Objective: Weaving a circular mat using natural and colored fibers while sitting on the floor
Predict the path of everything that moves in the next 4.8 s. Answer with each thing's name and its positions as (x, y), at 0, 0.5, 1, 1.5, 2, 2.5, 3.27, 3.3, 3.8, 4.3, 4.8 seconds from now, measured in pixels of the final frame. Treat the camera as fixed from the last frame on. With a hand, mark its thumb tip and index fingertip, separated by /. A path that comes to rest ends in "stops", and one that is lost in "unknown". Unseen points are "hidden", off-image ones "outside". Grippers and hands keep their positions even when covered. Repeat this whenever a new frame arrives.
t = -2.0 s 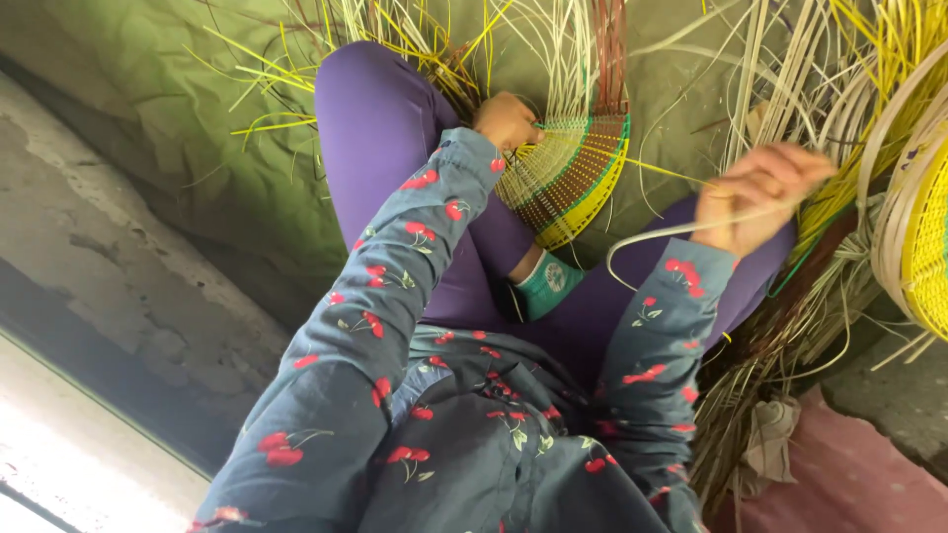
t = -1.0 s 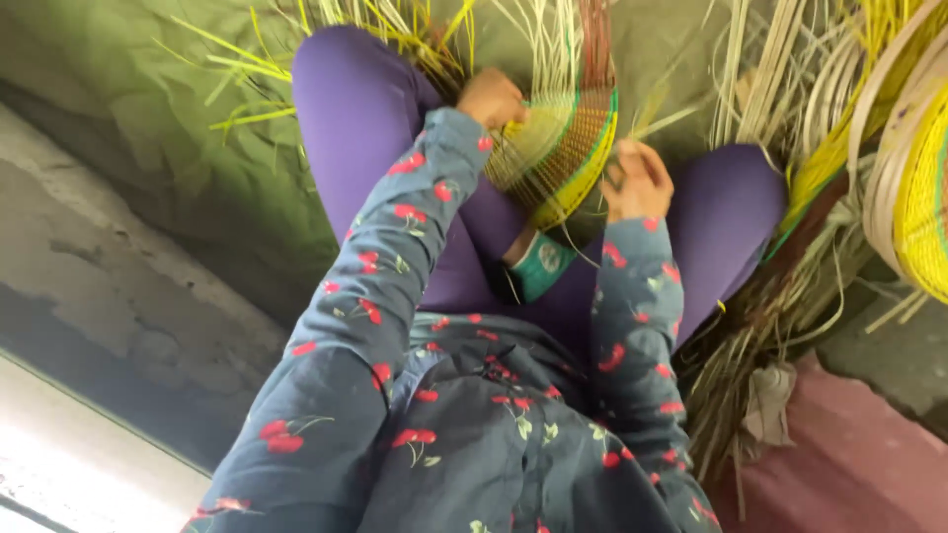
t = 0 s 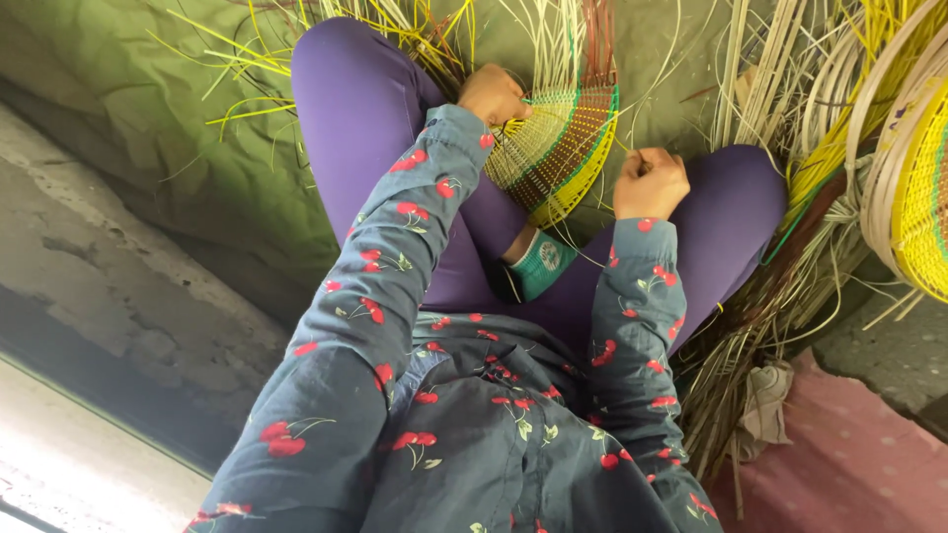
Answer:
partly woven fan-shaped striped mat with long loose fiber ends: (557, 148) (553, 150) (553, 151) (552, 152) (554, 150) (560, 164) (554, 168) (555, 172) (554, 183) stops
left hand: (530, 115)/(517, 108) (526, 118)/(516, 105) (521, 117)/(504, 112) (525, 117)/(515, 100) (527, 117)/(515, 101) (600, 135)/(612, 126) (613, 126)/(618, 130) (611, 126)/(616, 130) (632, 114)/(628, 119) (627, 115)/(625, 117) (611, 119)/(617, 117)
right hand: (638, 157)/(634, 161) (608, 127)/(614, 126) (820, 124)/(820, 124) (632, 135)/(625, 143) (634, 126)/(632, 135) (616, 145)/(613, 147) (600, 148)/(590, 145) (595, 150)/(592, 149) (586, 135)/(585, 133) stops

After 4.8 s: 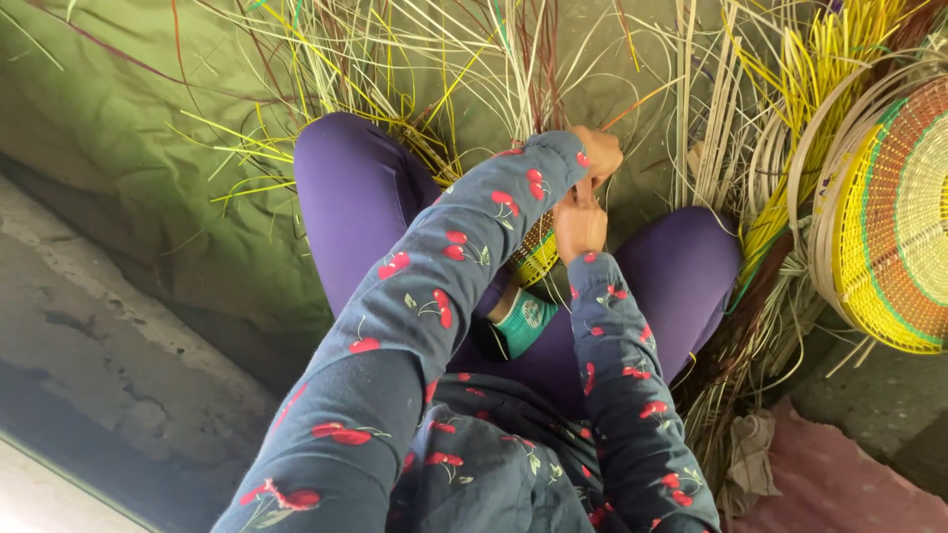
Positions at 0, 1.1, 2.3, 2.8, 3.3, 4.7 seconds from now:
partly woven fan-shaped striped mat with long loose fiber ends: (538, 241) (538, 234) (531, 226) (528, 223) (522, 223) (518, 226)
left hand: (587, 183)/(592, 182) (588, 187)/(587, 193) (461, 183)/(468, 192) (475, 163)/(486, 156) (482, 170)/(476, 171) (468, 145)/(461, 126)
right hand: (563, 201)/(565, 193) (627, 204)/(619, 196) (516, 180)/(532, 158) (497, 168)/(511, 173) (520, 150)/(517, 146) (506, 165)/(512, 160)

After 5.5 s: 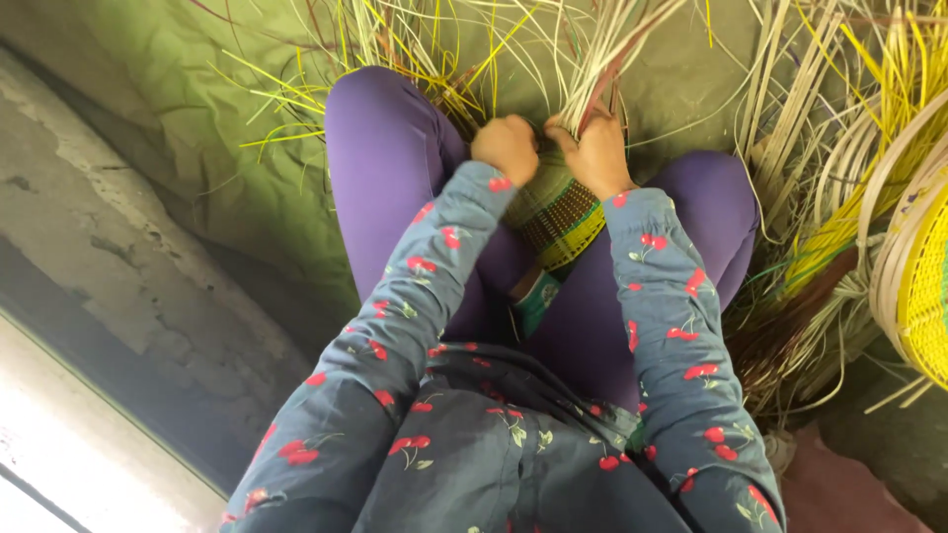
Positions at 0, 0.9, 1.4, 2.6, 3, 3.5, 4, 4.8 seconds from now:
left hand: (531, 147)/(525, 146) (542, 141)/(539, 144) (544, 143)/(547, 135) (549, 137)/(542, 138) (548, 137)/(545, 136) (545, 143)/(540, 149) (547, 139)/(544, 143) (555, 145)/(515, 118)
right hand: (546, 131)/(550, 127) (559, 142)/(553, 139) (545, 94)/(571, 92) (554, 159)/(567, 157) (558, 163)/(567, 161) (548, 97)/(565, 103) (552, 132)/(584, 130) (544, 101)/(560, 100)

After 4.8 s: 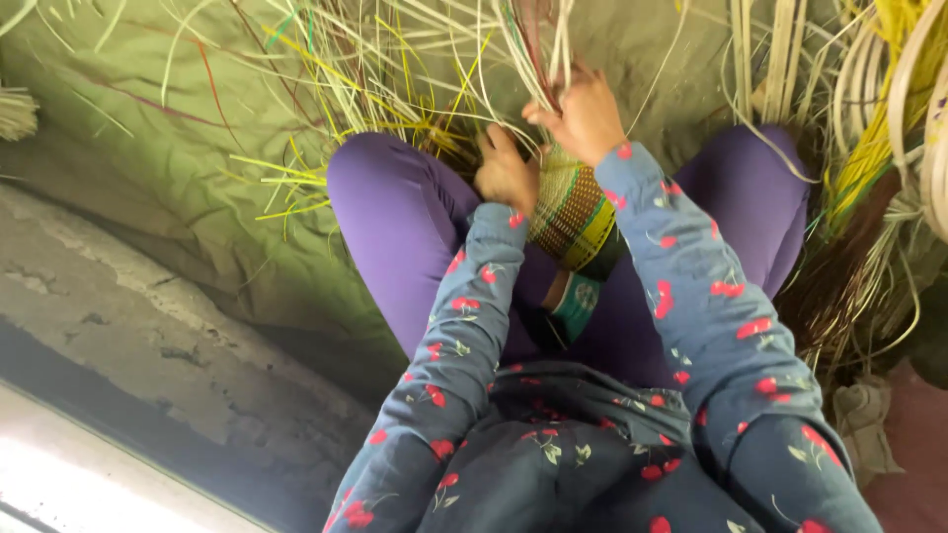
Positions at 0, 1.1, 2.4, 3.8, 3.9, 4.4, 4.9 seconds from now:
partly woven fan-shaped striped mat with long loose fiber ends: (570, 204) (562, 194) (563, 188) (564, 189) (563, 190) (562, 195) (582, 170)
left hand: (546, 146)/(501, 133) (548, 144)/(546, 137) (553, 131)/(548, 119) (572, 121)/(557, 105) (560, 119)/(551, 111) (554, 121)/(550, 125) (563, 129)/(555, 124)
right hand: (523, 111)/(538, 105) (549, 111)/(573, 114) (549, 100)/(566, 91) (567, 122)/(571, 115) (568, 124)/(579, 116) (568, 140)/(562, 148) (519, 183)/(529, 172)

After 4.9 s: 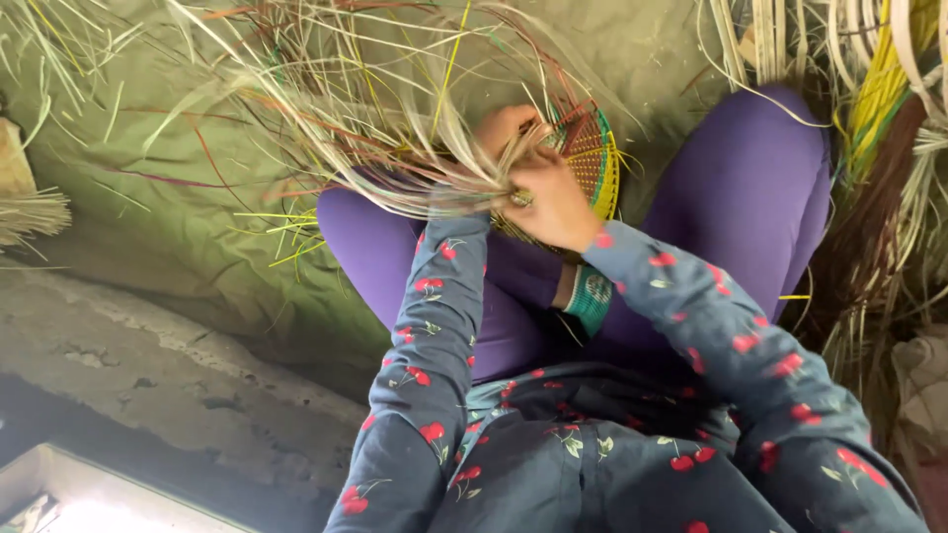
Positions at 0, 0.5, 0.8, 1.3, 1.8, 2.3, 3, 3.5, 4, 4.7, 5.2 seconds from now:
partly woven fan-shaped striped mat with long loose fiber ends: (570, 170) (558, 184) stops
left hand: (547, 130)/(540, 125) (546, 127)/(540, 130) (542, 130)/(543, 125) (551, 129)/(554, 105) (550, 144)/(563, 85) (550, 131)/(537, 115) (556, 124)/(551, 120) (552, 129)/(550, 103) (565, 128)/(566, 98) (568, 124)/(564, 92) (556, 123)/(565, 112)
right hand: (503, 200)/(510, 187) (660, 163)/(635, 74) (573, 159)/(576, 106) (553, 138)/(564, 127) (554, 110)/(564, 100) (557, 114)/(580, 109) (551, 134)/(566, 130) (557, 108)/(564, 94) (553, 102)/(565, 95) (559, 97)/(565, 90) (568, 89)/(575, 82)

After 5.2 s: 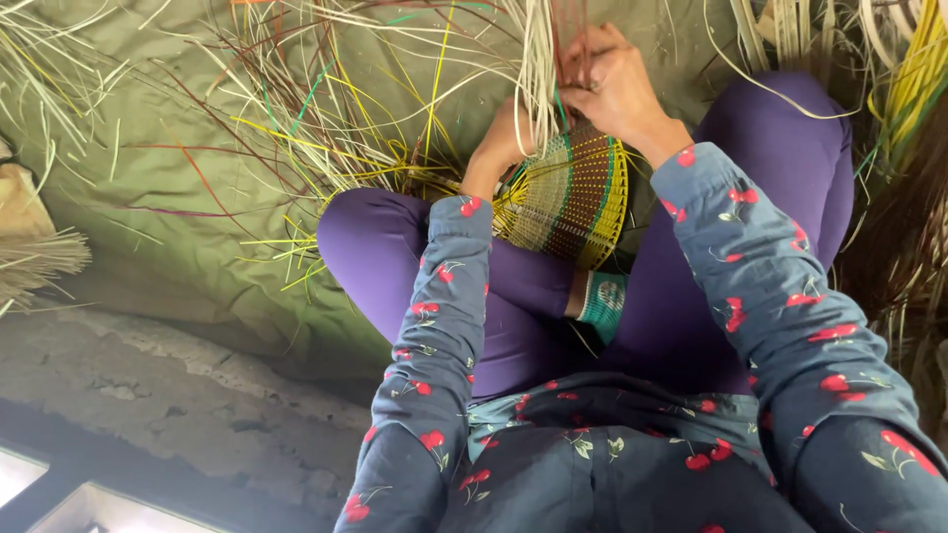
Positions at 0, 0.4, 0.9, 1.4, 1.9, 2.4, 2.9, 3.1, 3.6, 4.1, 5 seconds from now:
left hand: (554, 125)/(562, 111) (549, 124)/(558, 113) (550, 117)/(555, 111) (572, 108)/(569, 102) (550, 116)/(545, 115) (575, 111)/(577, 112) (569, 107)/(569, 94) (572, 108)/(575, 91) (565, 119)/(566, 116) (569, 104)/(576, 107) (573, 118)/(578, 106)
right hand: (562, 91)/(569, 84) (564, 95)/(577, 88) (569, 112)/(569, 100) (573, 85)/(575, 78) (577, 99)/(586, 96) (571, 102)/(577, 99) (579, 100)/(586, 91) (578, 108)/(580, 98) (586, 75)/(575, 69) (584, 103)/(589, 96) (587, 84)/(586, 79)

